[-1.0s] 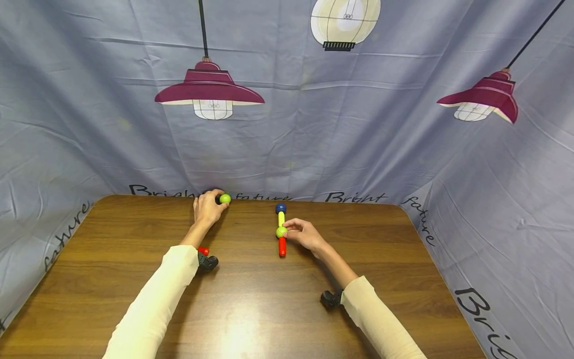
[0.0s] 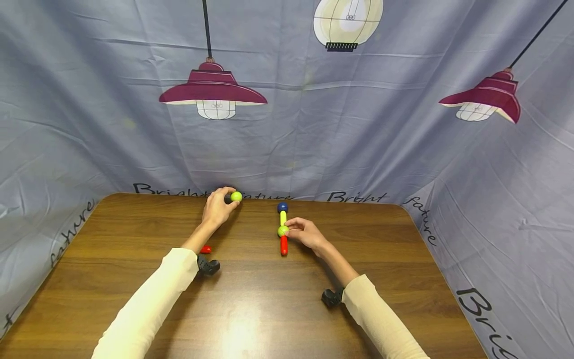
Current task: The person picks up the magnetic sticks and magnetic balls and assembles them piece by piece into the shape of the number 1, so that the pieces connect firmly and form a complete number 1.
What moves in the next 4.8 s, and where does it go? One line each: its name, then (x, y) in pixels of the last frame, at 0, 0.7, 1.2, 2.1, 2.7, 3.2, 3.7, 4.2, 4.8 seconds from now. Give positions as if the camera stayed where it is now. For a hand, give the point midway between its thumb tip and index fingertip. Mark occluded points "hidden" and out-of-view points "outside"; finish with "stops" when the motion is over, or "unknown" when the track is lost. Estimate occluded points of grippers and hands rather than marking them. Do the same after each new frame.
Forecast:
green magnetic ball: (236, 197) (245, 206) (253, 218) (273, 250) (280, 258) stops
left hand: (241, 197) (250, 207) (258, 220) (278, 251) (285, 261) stops

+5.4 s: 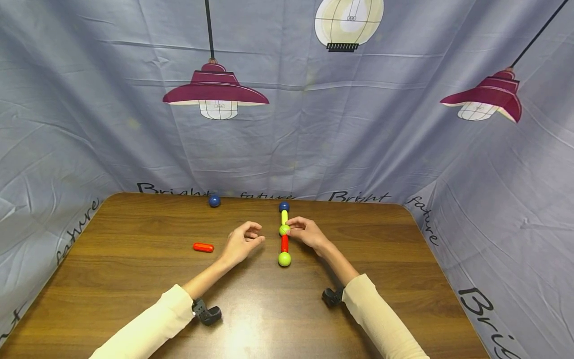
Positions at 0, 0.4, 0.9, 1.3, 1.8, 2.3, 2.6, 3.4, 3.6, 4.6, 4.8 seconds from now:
red magnetic stick: (204, 247) (204, 247) (204, 247) (204, 247) (204, 245) (221, 244) (234, 246) (265, 267) (270, 267) (283, 276) (283, 277)
left hand: (267, 234) (240, 221) (213, 226) (210, 241) (211, 248) (228, 247) (240, 250) (272, 270) (276, 270) (290, 279) (290, 280)

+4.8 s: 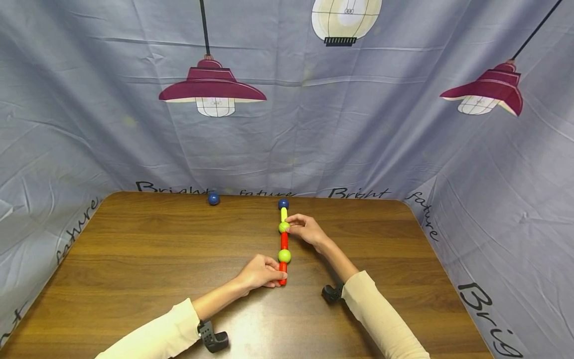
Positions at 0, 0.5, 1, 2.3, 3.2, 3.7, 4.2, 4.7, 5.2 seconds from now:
blue magnetic ball: (213, 198) (213, 198) (213, 198) (213, 198) (213, 198) (213, 198) (214, 199) (224, 204) (237, 215)
left hand: (290, 277) (291, 277) (293, 280) (254, 238) (223, 200) (220, 196) (221, 197) (230, 203) (243, 215)

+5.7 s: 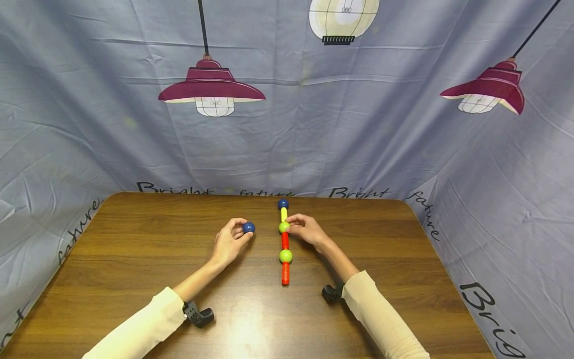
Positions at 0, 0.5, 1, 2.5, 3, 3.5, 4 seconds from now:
blue magnetic ball: (248, 228) (258, 245) (267, 263) (274, 284) (275, 285) stops
left hand: (254, 230) (265, 245) (272, 264) (280, 285) (281, 287) stops
right hand: (292, 227) (291, 227) (291, 227) (291, 226) (291, 227) (296, 235) (295, 263)

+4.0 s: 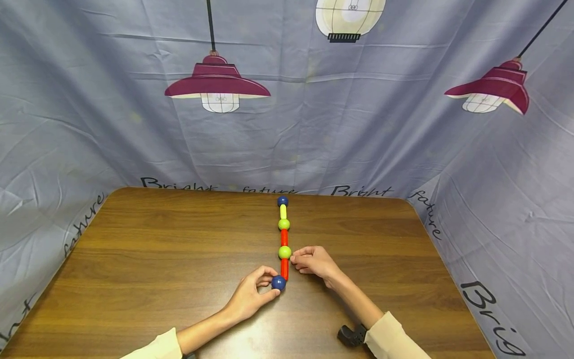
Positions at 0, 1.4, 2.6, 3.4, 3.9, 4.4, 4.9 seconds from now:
green magnetic ball: (284, 252) (284, 252) (281, 253) (274, 253) stops
red magnetic stick: (284, 269) (284, 269) (280, 269) (273, 269) stops
blue magnetic ball: (279, 283) (280, 286) (280, 287) (273, 287) stops
blue, green and red magnetic ball-and-stick chain: (283, 224) (283, 224) (282, 225) (275, 225) stops
left hand: (285, 286) (287, 288) (286, 290) (279, 291) stops
right hand: (297, 259) (290, 276) (287, 275) (280, 275) stops

